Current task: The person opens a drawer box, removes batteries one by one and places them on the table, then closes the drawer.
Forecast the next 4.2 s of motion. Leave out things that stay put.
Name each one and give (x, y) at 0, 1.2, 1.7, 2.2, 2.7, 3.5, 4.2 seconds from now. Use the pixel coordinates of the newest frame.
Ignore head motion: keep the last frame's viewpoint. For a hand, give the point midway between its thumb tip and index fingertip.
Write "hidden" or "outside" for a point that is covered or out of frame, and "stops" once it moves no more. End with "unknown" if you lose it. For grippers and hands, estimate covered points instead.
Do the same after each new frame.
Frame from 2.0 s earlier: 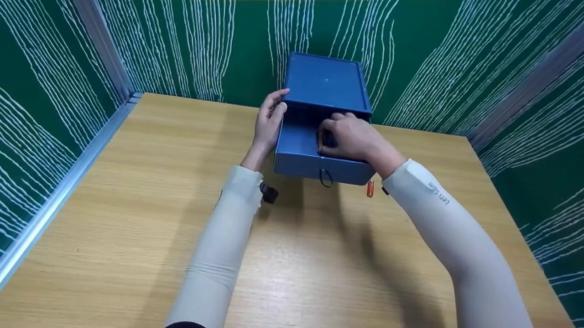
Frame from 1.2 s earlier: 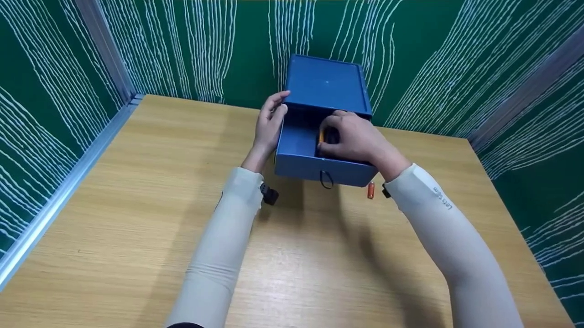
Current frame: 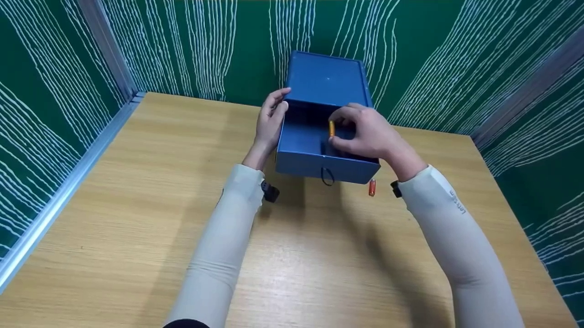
yellow-orange battery: (331, 128) (347, 122) (353, 118) (359, 117) (362, 118) (369, 121) (377, 125)
right hand: (341, 129) (357, 123) (362, 119) (368, 117) (371, 119) (379, 122) (388, 126)

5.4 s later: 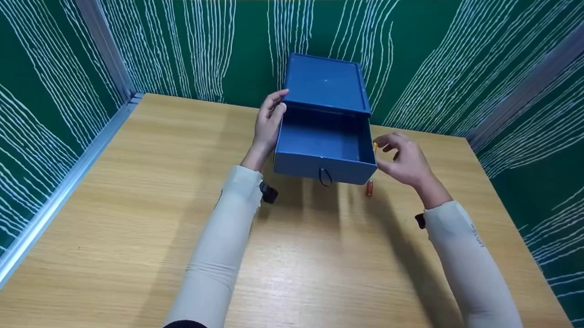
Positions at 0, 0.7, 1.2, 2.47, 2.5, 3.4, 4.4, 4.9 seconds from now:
yellow-orange battery: (375, 148) hidden hidden (357, 187) stops
right hand: (383, 149) (378, 159) (375, 164) (368, 174) (368, 175) (368, 179) (387, 159) (405, 151)

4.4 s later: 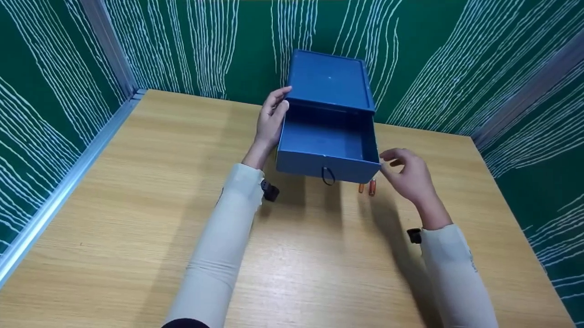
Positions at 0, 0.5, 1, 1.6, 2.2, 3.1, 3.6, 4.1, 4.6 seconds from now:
blue drawer with black loop handle: (328, 147) (328, 147) (328, 147) (328, 147) (327, 146) (326, 143) (326, 138) (325, 133) (325, 126)
right hand: (391, 158) (410, 150) (360, 169) (338, 185) (336, 183) (333, 179) (332, 171) (334, 166) (336, 159)

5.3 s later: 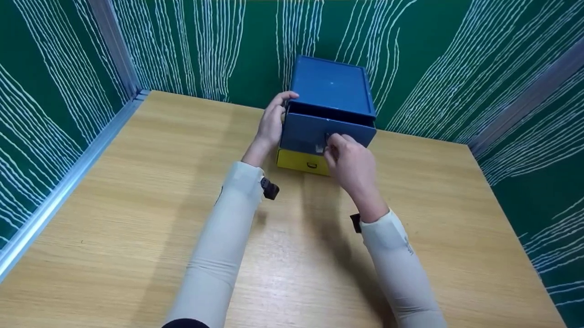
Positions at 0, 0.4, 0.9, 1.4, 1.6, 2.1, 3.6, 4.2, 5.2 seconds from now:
left hand: (300, 101) (302, 100) (304, 100) (305, 101) (305, 101) (305, 101) (304, 101) (304, 100) (312, 93)
right hand: (340, 147) (340, 139) (340, 132) (342, 131) (344, 131) (340, 148) (329, 154) (328, 160) (329, 176)

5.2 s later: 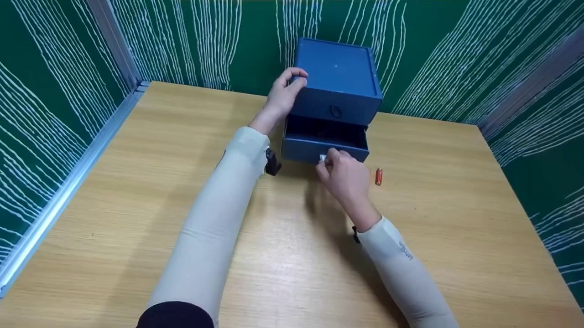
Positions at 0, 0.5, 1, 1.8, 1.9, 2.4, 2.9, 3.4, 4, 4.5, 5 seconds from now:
blue drawer with white pull tab: (325, 143) (325, 150) (324, 152) (324, 157) stops
right hand: (336, 161) (335, 171) (335, 175) (335, 188) (335, 189) (335, 193) (336, 194) (359, 151) (335, 141) (328, 147) (329, 148)

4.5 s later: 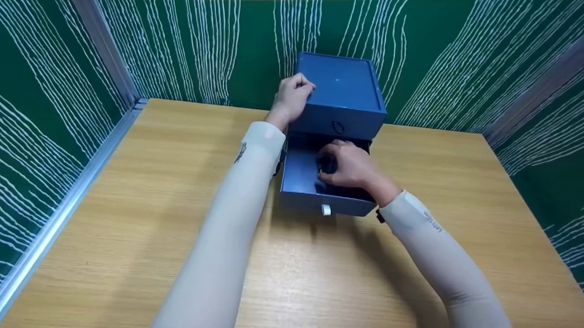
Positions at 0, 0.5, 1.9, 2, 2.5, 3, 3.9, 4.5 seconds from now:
black and gold battery: (320, 167) (322, 167) (325, 166) (325, 166) (324, 166) (333, 166) (352, 163) (365, 161)
right hand: (331, 163) (332, 164) (334, 164) (333, 163) (333, 164) (339, 165) (358, 161) (371, 159)

